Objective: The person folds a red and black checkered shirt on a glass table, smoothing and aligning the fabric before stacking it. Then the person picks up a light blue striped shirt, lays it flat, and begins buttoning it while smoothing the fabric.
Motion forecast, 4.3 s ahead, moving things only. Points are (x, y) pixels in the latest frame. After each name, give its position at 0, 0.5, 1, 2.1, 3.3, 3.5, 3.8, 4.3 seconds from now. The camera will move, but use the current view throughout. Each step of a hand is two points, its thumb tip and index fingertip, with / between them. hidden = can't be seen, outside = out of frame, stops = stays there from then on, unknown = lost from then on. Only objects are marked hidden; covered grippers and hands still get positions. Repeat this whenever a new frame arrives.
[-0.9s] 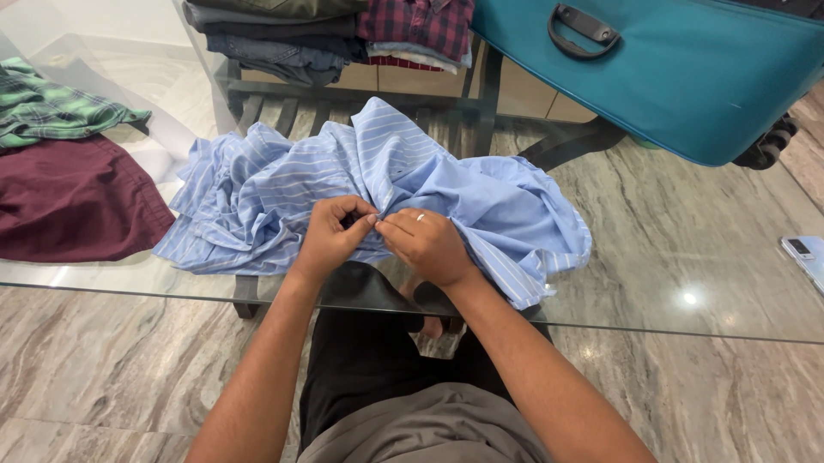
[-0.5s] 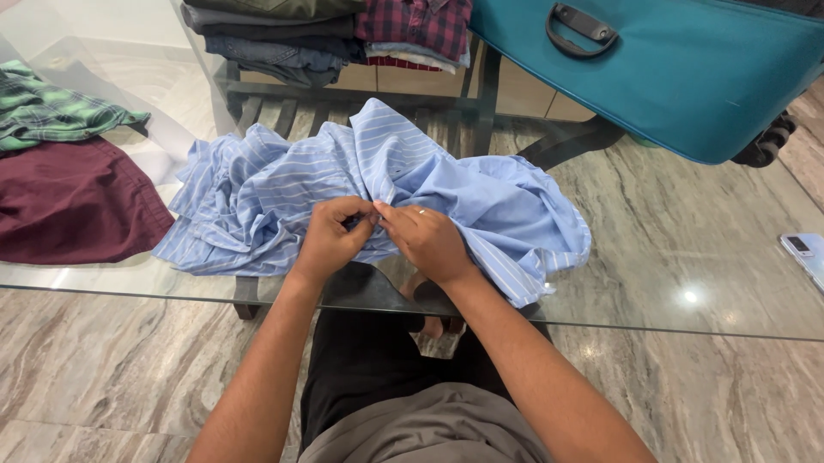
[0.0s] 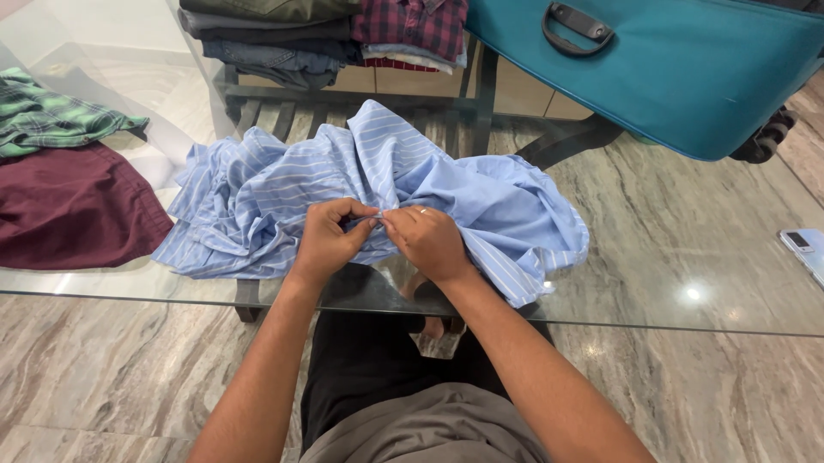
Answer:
left hand: (375, 220)/(375, 214) (377, 221)/(377, 206) (324, 201)/(324, 203) (363, 201)/(352, 181) (374, 202)/(372, 200) (377, 205)/(374, 207) (372, 205)/(365, 221) (378, 212)/(377, 209)
right hand: (384, 223)/(388, 217) (385, 221)/(391, 219) (401, 209)/(399, 202) (392, 212)/(394, 204) (385, 226)/(385, 222) stops

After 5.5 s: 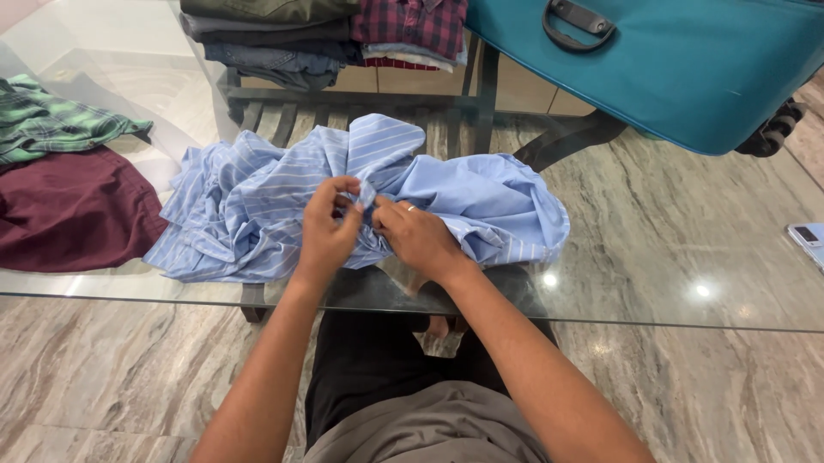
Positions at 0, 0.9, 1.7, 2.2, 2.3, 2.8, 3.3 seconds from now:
left hand: (356, 203)/(354, 185) (364, 198)/(366, 195) (369, 216)/(375, 211) (375, 222)/(385, 216) (376, 222)/(386, 217) (381, 218)/(379, 207) (377, 218)/(376, 208)
right hand: (381, 228)/(379, 222) (383, 228)/(378, 223) (387, 224)/(381, 219) (388, 221)/(388, 206) (390, 220)/(391, 209) (388, 221)/(397, 223) (393, 212)/(387, 198)

